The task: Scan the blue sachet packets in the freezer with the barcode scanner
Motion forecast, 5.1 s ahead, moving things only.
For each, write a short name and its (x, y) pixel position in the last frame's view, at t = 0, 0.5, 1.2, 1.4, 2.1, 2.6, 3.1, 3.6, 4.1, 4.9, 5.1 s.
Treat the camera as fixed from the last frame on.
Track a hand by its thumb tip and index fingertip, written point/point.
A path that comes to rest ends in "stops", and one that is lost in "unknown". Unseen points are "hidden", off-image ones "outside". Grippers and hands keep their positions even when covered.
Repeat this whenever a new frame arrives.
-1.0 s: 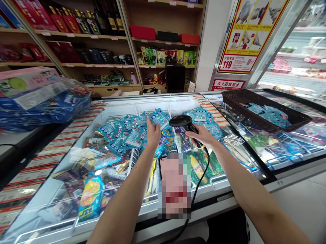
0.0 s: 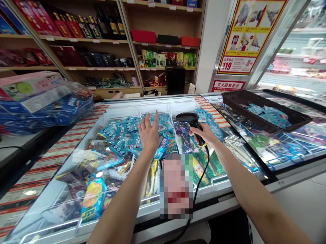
black barcode scanner: (191, 122) (193, 121) (216, 122) (217, 121) (219, 121) (217, 121) (204, 119) (197, 118) (181, 121) (176, 128) (176, 127)
blue sachet packet: hidden hidden hidden hidden (198, 129) (190, 127) (176, 124) (164, 122) (153, 121) (156, 122) (156, 121)
left hand: (159, 127)/(157, 115) (168, 131)/(170, 126) (176, 131)/(176, 126) (180, 132)/(181, 129) (200, 136)/(195, 130) (190, 133)/(184, 126) (175, 128)/(170, 125) (164, 126)/(159, 125) (154, 126)/(150, 131) (157, 127)/(153, 129) (158, 129)/(156, 125)
right hand: (192, 129)/(193, 133) (193, 127)/(195, 131) (215, 126)/(213, 128) (216, 125)/(214, 128) (217, 124)/(216, 127) (215, 123)/(214, 126) (203, 121)/(201, 123) (195, 121)/(194, 124) (180, 129)/(182, 131) (175, 138)/(177, 139) (176, 137)/(177, 138)

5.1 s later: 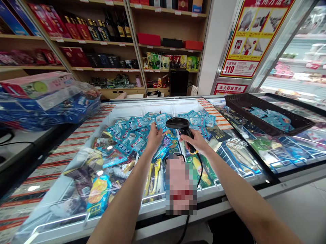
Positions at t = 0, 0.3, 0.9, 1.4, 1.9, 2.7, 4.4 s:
black barcode scanner: (182, 127) (182, 126) (184, 125) (199, 121) (201, 120) (207, 118) (203, 117)
blue sachet packet: (162, 121) (162, 121) (162, 121) (149, 114) (152, 121) hidden hidden
left hand: (164, 129)/(161, 124) (164, 129)/(162, 123) (165, 128)/(163, 123) (152, 121)/(151, 119) (153, 124)/(149, 110) (172, 131)/(173, 128) (174, 113)/(172, 110)
right hand: (182, 137)/(183, 137) (183, 136)/(183, 136) (185, 134)/(184, 136) (196, 125)/(196, 126) (200, 124)/(199, 126) (205, 121)/(204, 124) (201, 121)/(200, 124)

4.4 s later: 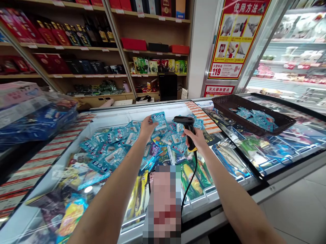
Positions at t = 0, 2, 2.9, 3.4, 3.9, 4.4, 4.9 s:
black barcode scanner: (187, 125) (174, 131) (182, 127) (181, 127) (181, 127) (177, 130) (170, 137)
blue sachet packet: (159, 121) (122, 127) hidden hidden hidden hidden hidden
blue sachet packet: hidden hidden hidden (162, 127) (151, 127) (135, 127) (134, 134)
left hand: (158, 122)/(156, 118) (129, 130)/(118, 122) (167, 128)/(168, 125) (165, 129)/(161, 121) unknown
right hand: (185, 130)/(185, 132) (174, 141)/(176, 144) (180, 134)/(181, 136) (179, 134)/(181, 137) (179, 134)/(180, 137) (176, 139)/(178, 141) (170, 147)/(173, 148)

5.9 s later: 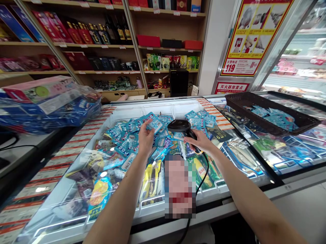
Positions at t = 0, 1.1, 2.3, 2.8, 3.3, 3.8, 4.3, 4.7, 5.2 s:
black barcode scanner: (183, 129) (191, 123) (204, 119) (205, 117) (198, 120) (186, 126) (181, 128) (177, 128) (177, 129)
blue sachet packet: (153, 123) (144, 122) hidden hidden hidden hidden hidden hidden hidden
blue sachet packet: hidden hidden (189, 131) (190, 127) (158, 125) (153, 125) (150, 125) stops
left hand: (155, 129)/(152, 120) (149, 128)/(138, 116) (183, 129)/(182, 124) (191, 132)/(188, 121) (160, 126)/(154, 125) (156, 126)/(153, 129) (152, 126)/(150, 131) stops
right hand: (185, 139)/(186, 141) (190, 131)/(191, 132) (201, 122)/(200, 125) (202, 121)/(202, 124) (196, 126)/(197, 128) (187, 135)/(188, 137) (181, 137)/(183, 139) (177, 136)/(179, 138) (179, 139)/(180, 140)

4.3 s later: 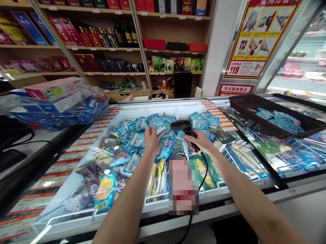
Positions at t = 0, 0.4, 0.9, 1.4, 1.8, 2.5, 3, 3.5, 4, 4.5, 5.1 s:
black barcode scanner: (185, 128) (181, 127) (181, 129) (181, 129) (186, 126) (193, 123) (197, 122) (198, 121) (197, 121) (193, 123) (187, 127)
blue sachet packet: (156, 124) (155, 126) (156, 125) (157, 125) (157, 126) (142, 123) (150, 124) hidden hidden hidden hidden
blue sachet packet: hidden hidden hidden hidden hidden (184, 134) (184, 134) (184, 134) (183, 130) (164, 127) (163, 126)
left hand: (158, 126)/(155, 130) (157, 127)/(153, 128) (159, 128)/(155, 128) (160, 127)/(156, 127) (161, 127)/(157, 126) (145, 128)/(134, 119) (155, 128)/(152, 119) (186, 133)/(182, 128) (184, 134)/(178, 124) (163, 127)/(159, 126) (162, 127)/(156, 126)
right hand: (185, 137)/(187, 139) (181, 135)/(183, 137) (183, 138)/(184, 140) (183, 139)/(184, 140) (186, 134)/(187, 137) (192, 129)/(193, 130) (196, 126)/(197, 129) (196, 126)/(196, 129) (196, 126)/(195, 129) (193, 130)/(193, 132) (188, 137)/(189, 138)

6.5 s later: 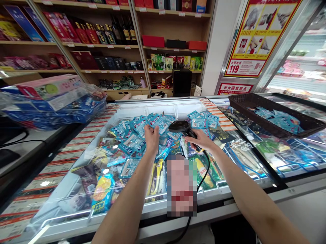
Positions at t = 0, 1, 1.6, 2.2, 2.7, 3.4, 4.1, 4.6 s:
black barcode scanner: (183, 129) (196, 120) (205, 123) (208, 122) (208, 121) (197, 122) (186, 124) (184, 127)
blue sachet packet: hidden (195, 139) (195, 139) (195, 139) (195, 139) (166, 122) stops
left hand: (158, 125)/(153, 124) (161, 127)/(151, 117) (181, 140)/(184, 135) (181, 137)/(186, 134) (197, 139)/(190, 131) (168, 125)/(160, 123) (165, 127)/(160, 125) (164, 127)/(161, 124)
right hand: (186, 139)/(186, 139) (195, 126)/(195, 129) (204, 126)/(202, 128) (207, 124)/(205, 126) (206, 124)/(204, 126) (197, 129)/(197, 132) (187, 133)/(187, 134) (185, 136)/(185, 138)

